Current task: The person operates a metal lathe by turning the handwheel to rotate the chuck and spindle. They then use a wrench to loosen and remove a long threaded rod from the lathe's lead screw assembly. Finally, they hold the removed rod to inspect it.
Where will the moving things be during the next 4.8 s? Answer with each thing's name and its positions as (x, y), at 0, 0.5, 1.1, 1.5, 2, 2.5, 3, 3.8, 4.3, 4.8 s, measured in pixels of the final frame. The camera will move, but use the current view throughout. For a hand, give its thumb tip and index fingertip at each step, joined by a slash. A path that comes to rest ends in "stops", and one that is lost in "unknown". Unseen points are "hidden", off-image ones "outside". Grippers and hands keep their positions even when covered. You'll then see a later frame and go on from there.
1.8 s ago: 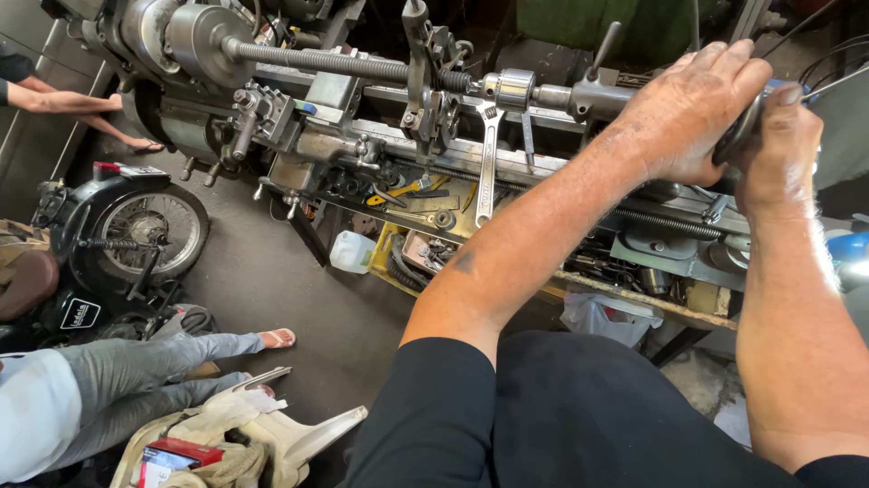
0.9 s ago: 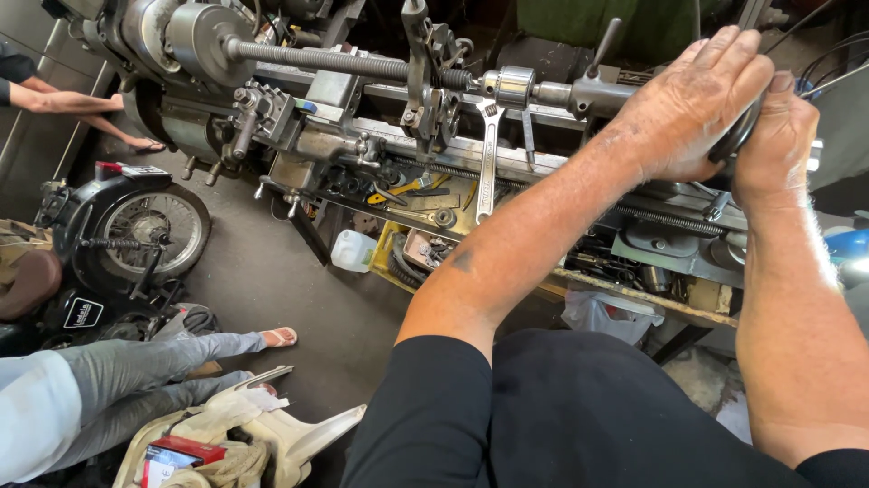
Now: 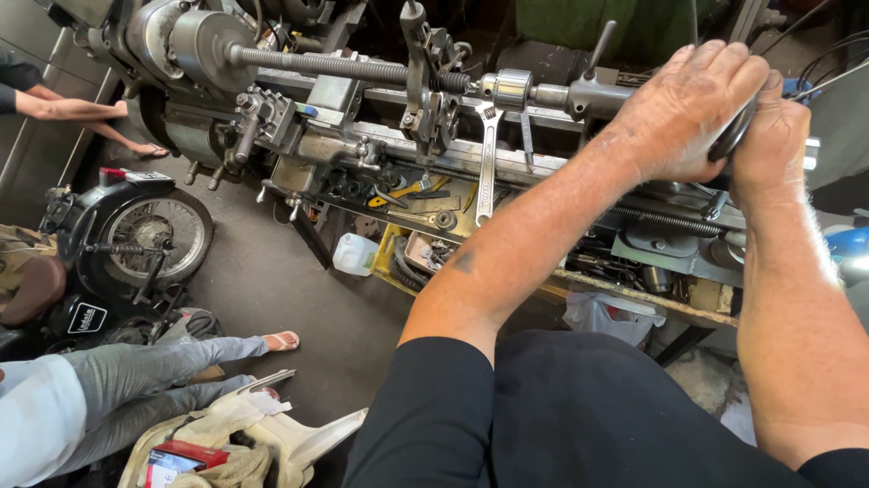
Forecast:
lathe tailstock handwheel: (735, 127) (737, 124) (738, 125) (739, 114) stops
left hand: (719, 137)/(756, 84) (717, 162)/(745, 87) (716, 155)/(755, 80) (722, 139)/(750, 84) (715, 156)/(753, 68) (706, 148)/(746, 81) (708, 146)/(736, 83) (704, 157)/(724, 100) (707, 172)/(745, 69) (713, 145)/(738, 87)
right hand: (771, 68)/(729, 111) (772, 73)/(746, 113) (771, 69)/(746, 108) (724, 143)/(742, 67) (724, 137)/(738, 77) (714, 146)/(733, 93) (721, 142)/(733, 99) (730, 119)/(743, 136) (732, 112)/(756, 144) (718, 143)/(730, 137)

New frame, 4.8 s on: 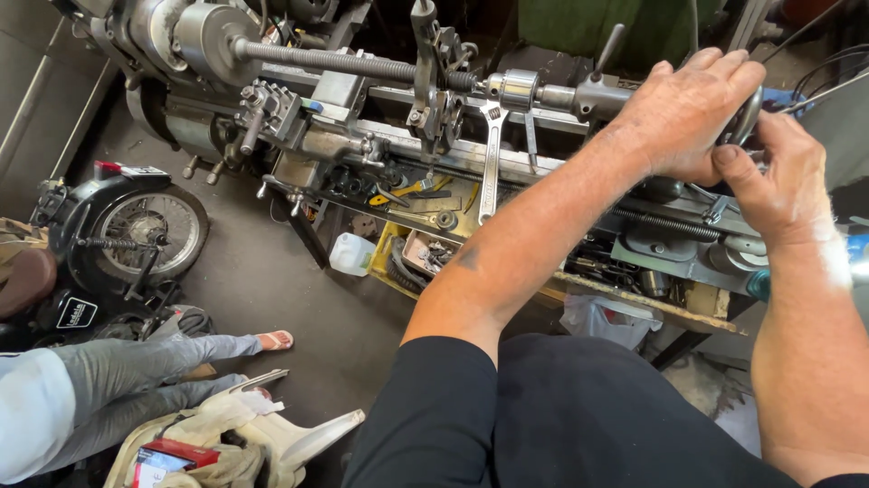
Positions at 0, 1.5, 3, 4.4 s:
left hand: (717, 154)/(744, 97) (723, 163)/(739, 97) (727, 165)/(730, 107) (778, 86)/(770, 34)
right hand: (724, 151)/(734, 146) (745, 119)/(740, 161) (777, 91)/(728, 118) (858, 73)/(779, 48)

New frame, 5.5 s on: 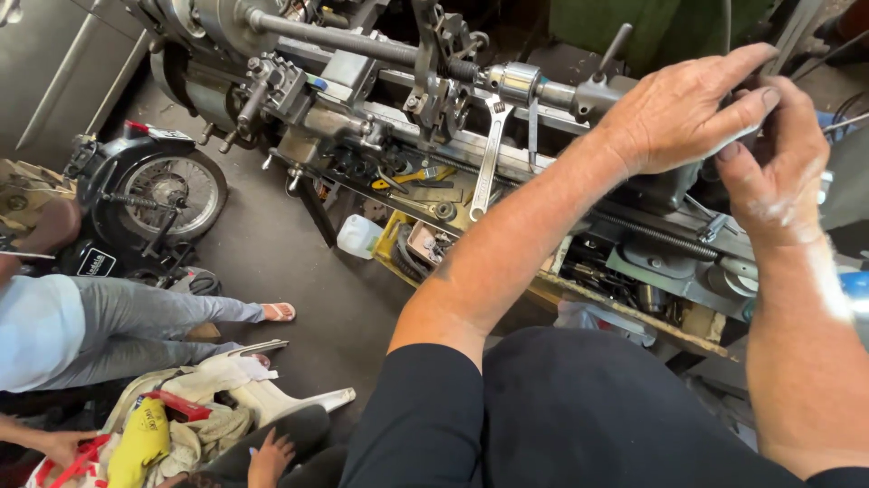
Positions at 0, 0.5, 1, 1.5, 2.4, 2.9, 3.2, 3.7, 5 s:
left hand: (766, 101)/(771, 50) (772, 105)/(745, 101) (780, 100)/(739, 110) (779, 101)/(720, 119) (784, 96)/(718, 109) (789, 95)/(722, 110) (784, 98)/(727, 110) (786, 97)/(722, 109) (781, 97)/(749, 60)
right hand: (728, 144)/(763, 82) (752, 131)/(751, 90) (758, 99)/(740, 84) (706, 143)/(748, 83) (729, 123)/(733, 89) (726, 128)/(760, 64) (701, 150)/(745, 86) (710, 144)/(741, 96) (703, 153)/(743, 87)

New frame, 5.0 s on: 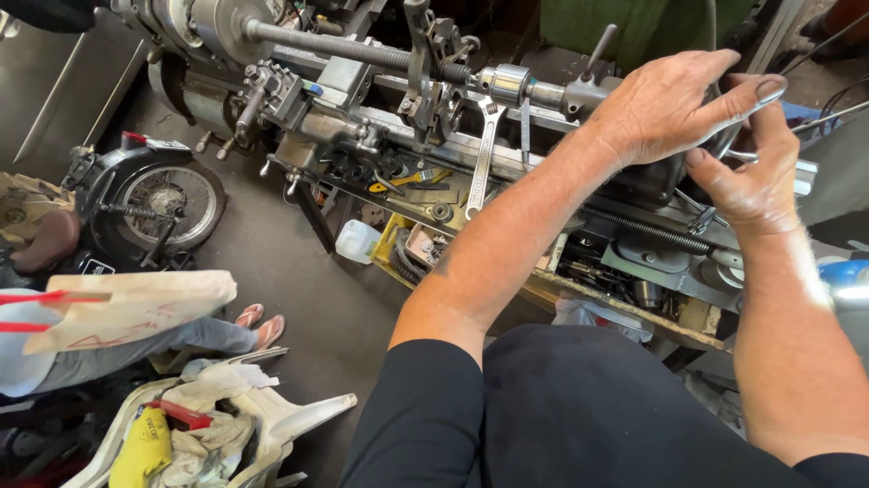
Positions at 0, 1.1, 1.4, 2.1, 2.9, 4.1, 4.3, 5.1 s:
left hand: (764, 92)/(733, 59) (770, 91)/(736, 65) (770, 92)/(713, 105) (773, 91)/(719, 104) (772, 93)/(738, 64) (771, 97)/(709, 108) (772, 98)/(709, 109) (652, 279)/(640, 248)
right hand: (691, 149)/(729, 85) (724, 117)/(716, 122) (708, 133)/(738, 68) (719, 113)/(722, 130) (716, 131)/(706, 113) (708, 137)/(720, 108) (717, 128)/(723, 128) (739, 115)/(707, 128)

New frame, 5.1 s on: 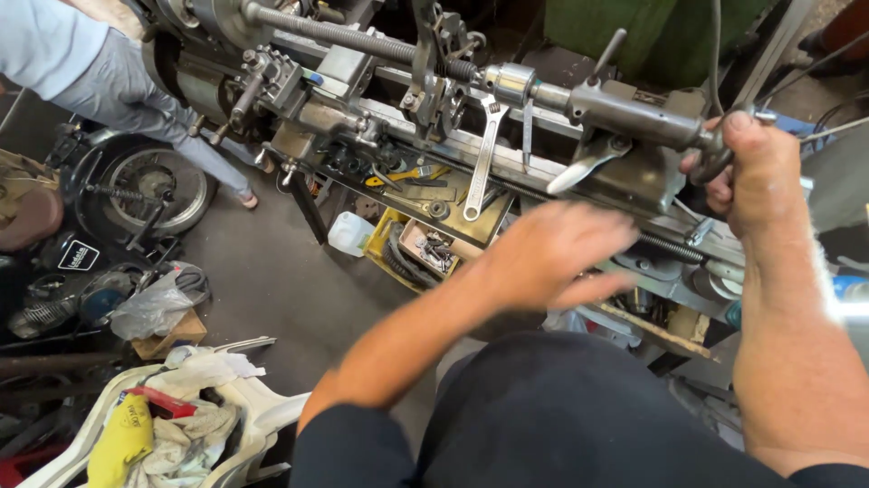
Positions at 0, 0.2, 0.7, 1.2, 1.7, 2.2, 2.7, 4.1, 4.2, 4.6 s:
lathe tailstock handwheel: (722, 146) (725, 139) (737, 135) (736, 140) (738, 141) (734, 147) (735, 149) (730, 148) (732, 149) (724, 155)
left hand: (639, 280)/(629, 250) (508, 321)/(501, 299) (409, 394)/(396, 401) (381, 420)/(374, 430) (378, 417)/(373, 427) (376, 412)/(369, 419) (376, 409)/(369, 418) (383, 396)/(371, 403) (388, 386)/(384, 387) (417, 242)/(405, 222)
right hand: (732, 123)/(700, 134) (741, 119)/(743, 114) (727, 126)/(735, 97) (740, 119)/(731, 107) (748, 113)/(730, 112) (744, 112)/(721, 121) (749, 102)/(725, 123) (775, 133)/(748, 173) (736, 185)/(711, 208) (758, 165)/(743, 192)

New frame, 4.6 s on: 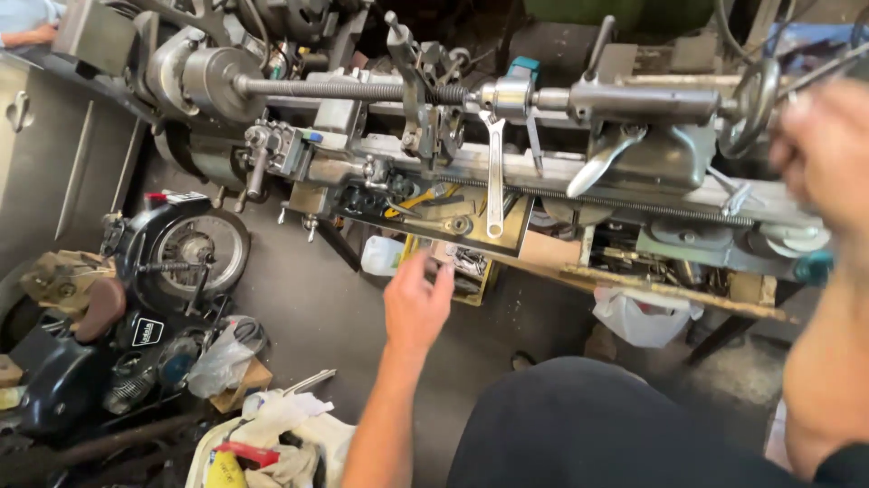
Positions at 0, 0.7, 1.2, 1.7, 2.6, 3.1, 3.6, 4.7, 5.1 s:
lathe tailstock handwheel: (752, 108) (725, 123) (727, 119) (731, 120) (737, 116) (744, 111) (757, 104) (762, 99) (764, 98)
left hand: (447, 267)/(431, 249) (429, 196)/(425, 208) (428, 194)/(425, 213) (428, 194)/(424, 217) (432, 192)/(433, 214) (433, 191)/(436, 206) (438, 188)/(440, 203) (460, 404)/(446, 407) (459, 424)/(455, 440)
right hand: (793, 111)/(783, 143) (748, 123)/(749, 156) (752, 135)/(740, 122) (781, 122)/(765, 112) (757, 112)/(746, 108) (745, 149)/(750, 174) (774, 105)/(755, 72) (738, 129)/(794, 50) (740, 122)/(790, 49)

